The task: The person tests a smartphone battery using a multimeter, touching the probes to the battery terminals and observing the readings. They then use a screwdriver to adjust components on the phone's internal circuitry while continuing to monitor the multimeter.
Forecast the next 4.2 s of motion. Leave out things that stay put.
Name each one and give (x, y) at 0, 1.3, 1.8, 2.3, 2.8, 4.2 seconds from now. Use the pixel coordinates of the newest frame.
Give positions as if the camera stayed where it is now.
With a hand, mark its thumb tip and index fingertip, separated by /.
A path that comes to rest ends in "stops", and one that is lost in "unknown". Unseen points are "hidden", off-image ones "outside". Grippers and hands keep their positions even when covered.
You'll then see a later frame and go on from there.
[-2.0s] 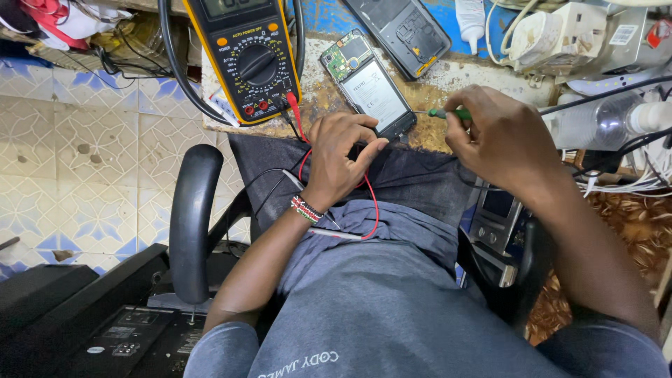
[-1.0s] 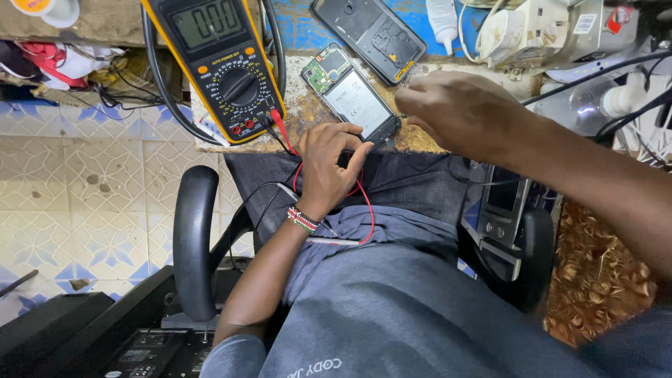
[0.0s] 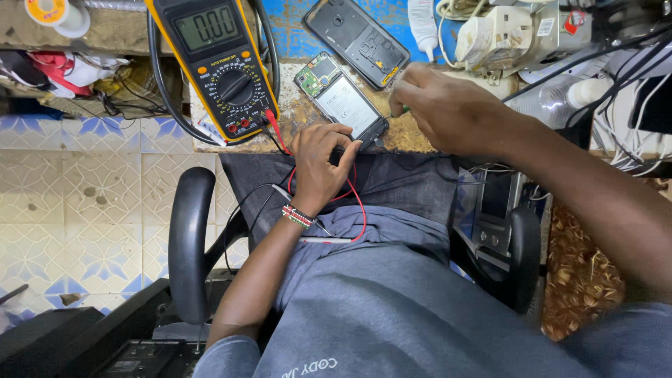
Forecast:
green-handled screwdriver: (402, 108) (405, 111) (407, 113) (415, 110) (413, 137) hidden
left hand: (358, 142)/(350, 149) (309, 132)/(329, 127) (307, 129)/(343, 123) (337, 139)/(353, 135) (358, 153)/(370, 157) (313, 140)/(336, 150)
right hand: (420, 109)/(398, 110) (405, 116)/(404, 102) (409, 116)/(399, 105) (412, 116)/(410, 103) (417, 140)/(414, 131) (385, 122)/(407, 121)

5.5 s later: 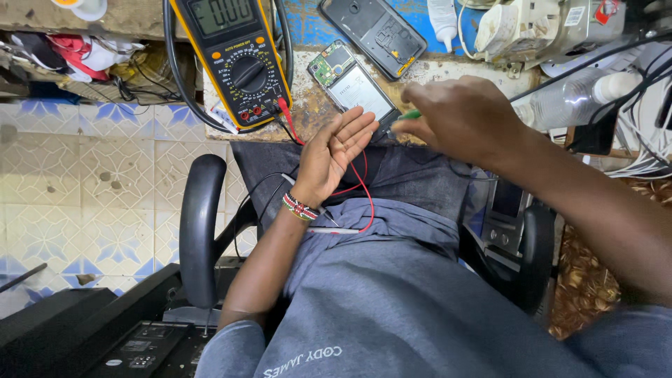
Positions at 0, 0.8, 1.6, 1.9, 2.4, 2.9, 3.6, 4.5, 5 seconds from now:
green-handled screwdriver: (411, 116) (406, 118) (413, 127) (411, 129) (407, 129) (401, 134) hidden hidden hidden
left hand: (339, 118)/(362, 109) (340, 119)/(361, 109) (355, 128)/(384, 130) (361, 132)/(386, 146) (319, 122)/(342, 138) (321, 126)/(341, 139) (327, 131)/(354, 104) (339, 129)/(356, 115) (338, 124)/(357, 113)
right hand: (400, 124)/(409, 101) (412, 122)/(406, 103) (418, 133)/(415, 116) (416, 131)/(410, 116) (409, 130)/(406, 121) (397, 134)/(395, 126) (377, 135)/(384, 128) (379, 138)/(397, 136) (376, 147)/(376, 147)

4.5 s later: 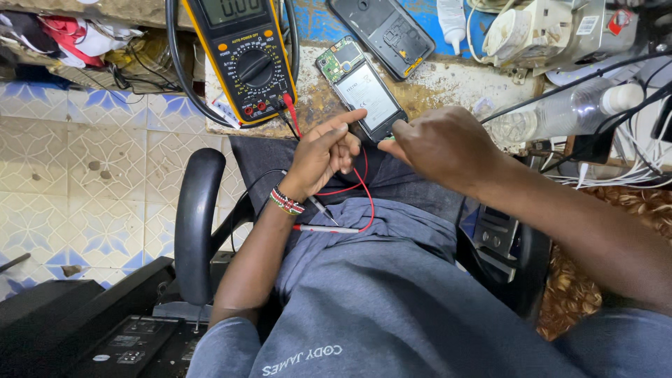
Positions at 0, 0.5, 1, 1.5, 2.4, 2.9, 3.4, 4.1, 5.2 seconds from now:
green-handled screwdriver: hidden hidden hidden hidden (395, 138) (412, 149) (416, 146) (431, 134) (442, 94)
left hand: (345, 127)/(362, 114) (344, 122)/(363, 112) (348, 128)/(365, 115) (340, 128)/(358, 120) (336, 123)/(353, 118) (360, 132)/(374, 147) (364, 135)/(368, 158) (339, 128)/(340, 144) (346, 123)/(364, 120)
right hand: (387, 139)/(405, 138) (385, 148)/(383, 148) (399, 151)/(389, 140) (391, 144)/(397, 134) (408, 144)/(403, 136) (415, 154)/(407, 140) (422, 152)/(417, 131) (444, 140)/(441, 128) (444, 111)/(442, 101)

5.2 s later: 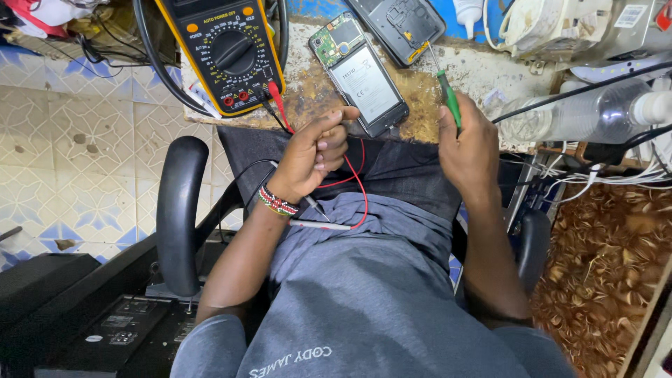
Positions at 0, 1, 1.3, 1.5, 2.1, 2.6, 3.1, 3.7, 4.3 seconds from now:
right hand: (449, 106)/(447, 93) (409, 119)/(406, 102) (406, 116)/(401, 104) (407, 117)/(404, 104) (401, 118)/(409, 101) (398, 112)/(398, 103) (397, 126)/(395, 111) (402, 122)/(398, 108) (405, 118)/(396, 100)

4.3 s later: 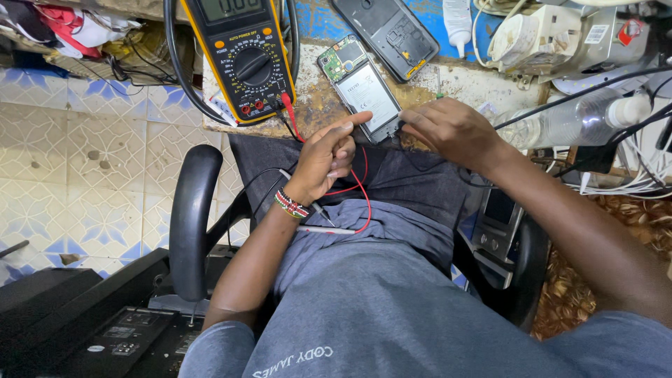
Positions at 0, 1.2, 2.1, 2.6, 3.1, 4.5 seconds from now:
small black plastic phone cover strip: (390, 124) (414, 113) (455, 94) stops
left hand: (351, 127)/(367, 114) (352, 126)/(368, 114) (354, 126)/(369, 114) (353, 126)/(369, 114) (351, 128)/(366, 120) (334, 133)/(396, 126)
right hand: (407, 128)/(399, 111) (431, 109)/(424, 103) (476, 118)/(474, 110) (385, 139)/(413, 115) (413, 130)/(419, 119) (359, 178)/(358, 169)

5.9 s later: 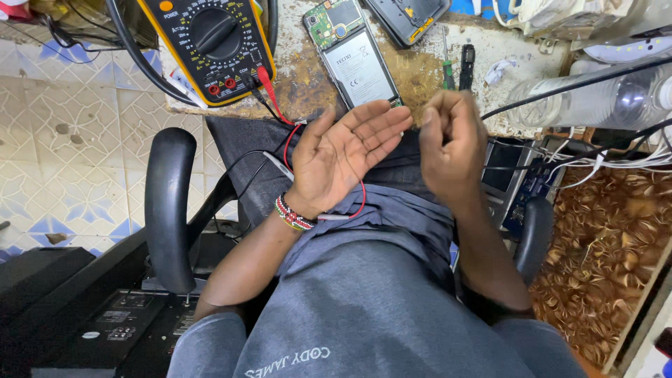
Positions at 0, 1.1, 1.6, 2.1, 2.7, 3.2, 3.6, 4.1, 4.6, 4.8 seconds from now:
left hand: (326, 110)/(388, 103) (317, 101)/(350, 97) (317, 98)/(343, 96) (353, 117)/(362, 104) (333, 92)/(336, 75) (335, 90)/(336, 78) (329, 91)/(322, 109) (330, 85)/(338, 73) stops
right hand: (436, 108)/(428, 106) (443, 79)/(441, 72) (401, 74)/(397, 73) (399, 93)/(401, 90) (428, 85)/(422, 77) (431, 84)/(426, 83) unknown

